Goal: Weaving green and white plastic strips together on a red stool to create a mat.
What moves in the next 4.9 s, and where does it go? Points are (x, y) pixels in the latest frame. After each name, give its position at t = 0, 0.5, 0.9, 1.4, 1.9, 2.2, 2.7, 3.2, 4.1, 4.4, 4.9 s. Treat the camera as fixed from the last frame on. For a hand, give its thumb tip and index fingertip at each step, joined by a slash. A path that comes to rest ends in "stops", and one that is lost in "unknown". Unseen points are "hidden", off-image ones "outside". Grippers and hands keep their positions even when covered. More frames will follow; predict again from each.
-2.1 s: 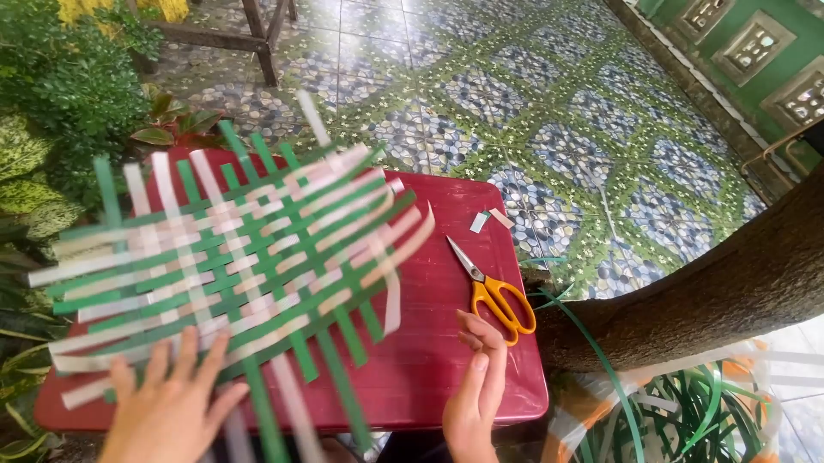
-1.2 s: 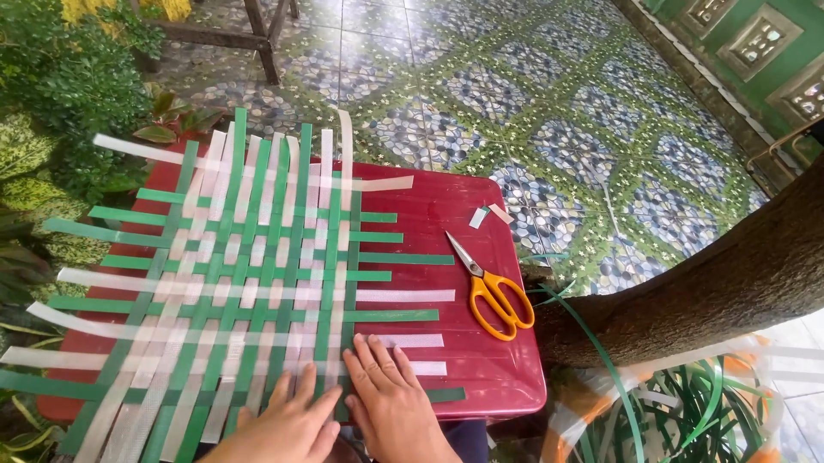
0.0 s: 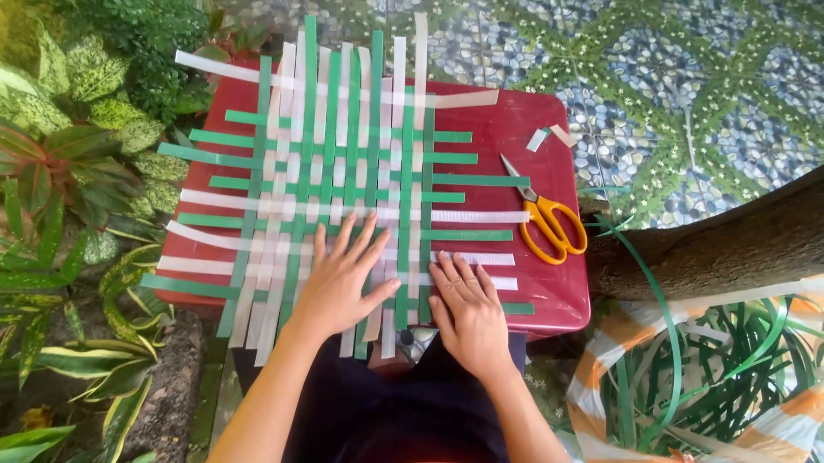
green and white woven mat: (332, 199) (332, 199) (346, 199) (353, 202) (352, 205) (352, 206) (356, 205) (370, 196) stops
green plastic strip: (666, 311) (666, 311) (666, 311) (666, 311) (666, 311) (666, 311) (666, 311) (666, 311) (726, 244) (599, 267) (445, 297)
left hand: (404, 282)/(391, 235) (403, 284)/(393, 230) (413, 276)/(400, 226) (303, 244)/(284, 209) (268, 219)/(249, 196) (274, 222)/(258, 199) (285, 228)/(265, 201) (325, 246)/(302, 207) (350, 252)/(324, 206) (427, 277)/(423, 202) (399, 268)/(402, 271)
right hand: (430, 298)/(430, 265) (436, 298)/(435, 264) (419, 253)/(430, 216) (449, 232)/(457, 203) (470, 193)/(464, 199) (469, 191)/(462, 201) (478, 195)/(464, 202) (475, 275)/(464, 258) (705, 299)/(686, 311) (651, 339)/(632, 353) (586, 394)/(590, 404)

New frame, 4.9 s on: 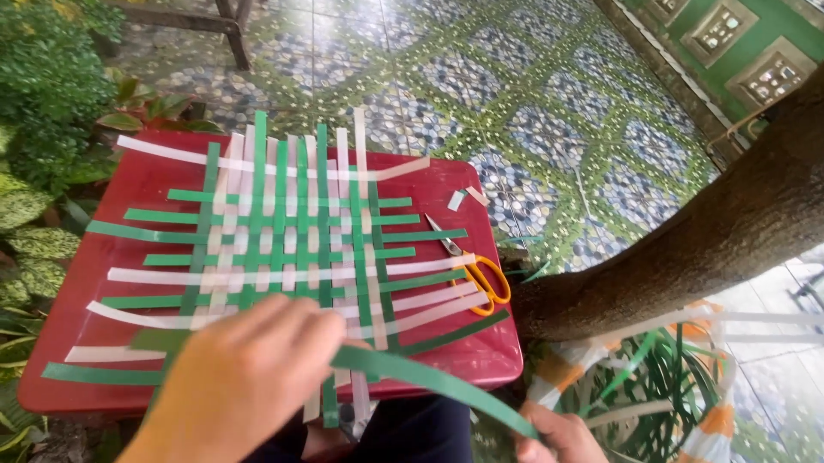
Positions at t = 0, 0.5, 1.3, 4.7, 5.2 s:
green plastic strip: (373, 363) (275, 366) (260, 273) (318, 325) (334, 347)
left hand: (320, 339)/(323, 341) (422, 400)/(371, 388) (395, 373)/(365, 357) (473, 393)/(443, 397) (497, 407)/(453, 414)
right hand: (519, 445)/(526, 456) (513, 411)/(530, 424) (496, 288)/(509, 290) unknown

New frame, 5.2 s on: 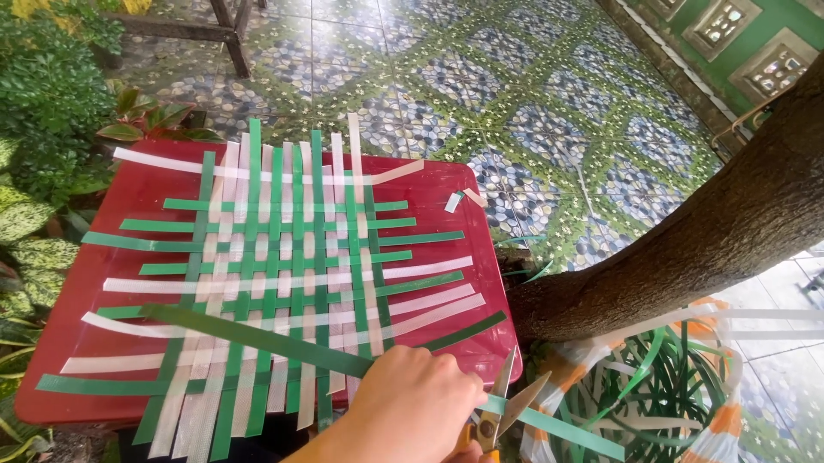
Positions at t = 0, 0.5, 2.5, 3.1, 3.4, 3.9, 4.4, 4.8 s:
green and white woven mat: (277, 278) (277, 278) (277, 278) (267, 275) (261, 273) (268, 280) (248, 337) (252, 333)
orange-handled scissors: hidden (522, 398) (453, 247) stops
green plastic strip: (315, 355) (295, 316) (443, 305) (425, 296) (434, 296) (509, 206) (393, 245) (403, 254)

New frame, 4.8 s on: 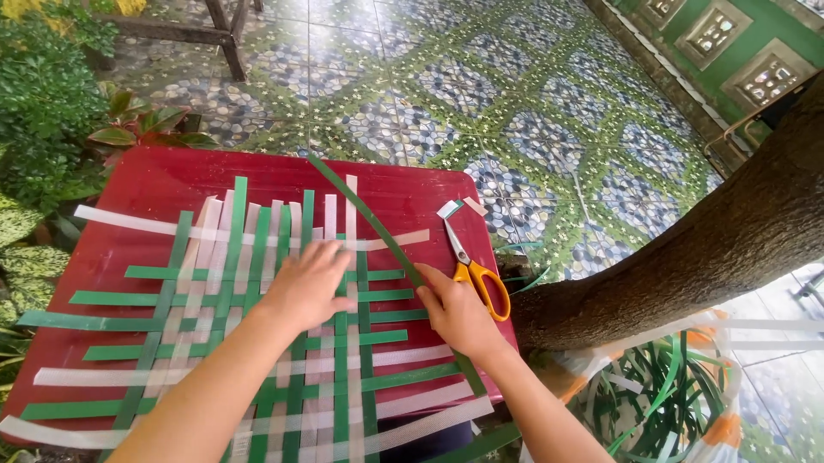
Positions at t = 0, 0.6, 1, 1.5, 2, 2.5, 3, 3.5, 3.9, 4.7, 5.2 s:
green plastic strip: (409, 268) (430, 182) (424, 224) (421, 234) (421, 241) (421, 241) (422, 241) (406, 250) (394, 257) (392, 271) (388, 276)
left hand: (353, 308)/(350, 260) (377, 318)/(349, 254) (381, 315)/(339, 240) (345, 286)/(280, 226) (326, 286)/(278, 244) (327, 287)/(279, 249) (330, 289)/(332, 258) (380, 296)/(379, 268) (386, 301)/(380, 270) (386, 299)/(382, 267) (386, 300)/(387, 272)
right hand: (424, 289)/(415, 270) (404, 226)/(424, 228) (400, 237)/(399, 241) (404, 247)/(399, 248) (398, 252)/(396, 255) (401, 255)/(402, 263) (400, 263)/(411, 266) (417, 210)/(427, 227) (409, 273)/(413, 277) (410, 294)/(411, 284) (400, 348)/(430, 349)

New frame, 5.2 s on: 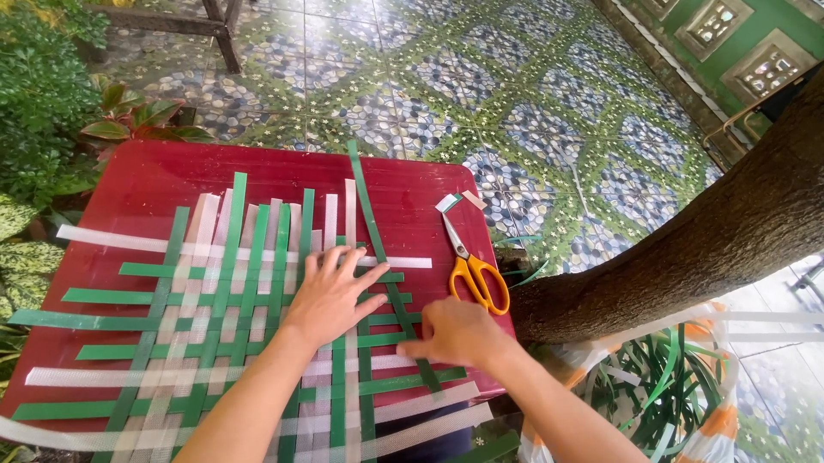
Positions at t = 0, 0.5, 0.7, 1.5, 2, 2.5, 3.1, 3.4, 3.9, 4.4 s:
left hand: (385, 297)/(384, 268) (385, 297)/(376, 274) (384, 297)/(376, 273) (384, 297)/(379, 272) (384, 296)/(380, 271) (384, 296)/(378, 272) (384, 296)/(377, 273) (384, 297)/(376, 273) (397, 340)/(380, 266) (397, 337)/(382, 263)
right hand: (399, 345)/(429, 345) (439, 333)/(450, 331) (464, 325)/(467, 324) (481, 310)/(491, 316) (483, 306)/(493, 310) (479, 323)/(482, 336) (479, 326)/(481, 339) (469, 341)/(474, 357) (470, 327)/(501, 340) (456, 349)/(493, 359)

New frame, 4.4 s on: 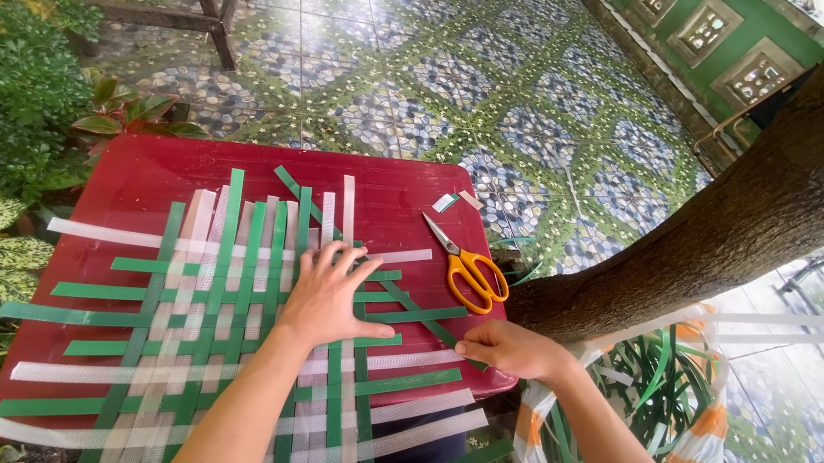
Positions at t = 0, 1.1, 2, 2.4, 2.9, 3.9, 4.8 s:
left hand: (394, 336)/(379, 262) (399, 337)/(379, 260) (394, 336)/(379, 257) (392, 325)/(383, 271) (380, 376)/(383, 353) (347, 371)/(382, 355) (355, 369)/(380, 358)
right hand: (453, 349)/(490, 359) (436, 341)/(445, 360) (403, 366)/(434, 366) (402, 376)/(430, 370) (413, 370)/(431, 360) (460, 358)/(457, 351) (477, 350)/(463, 349)

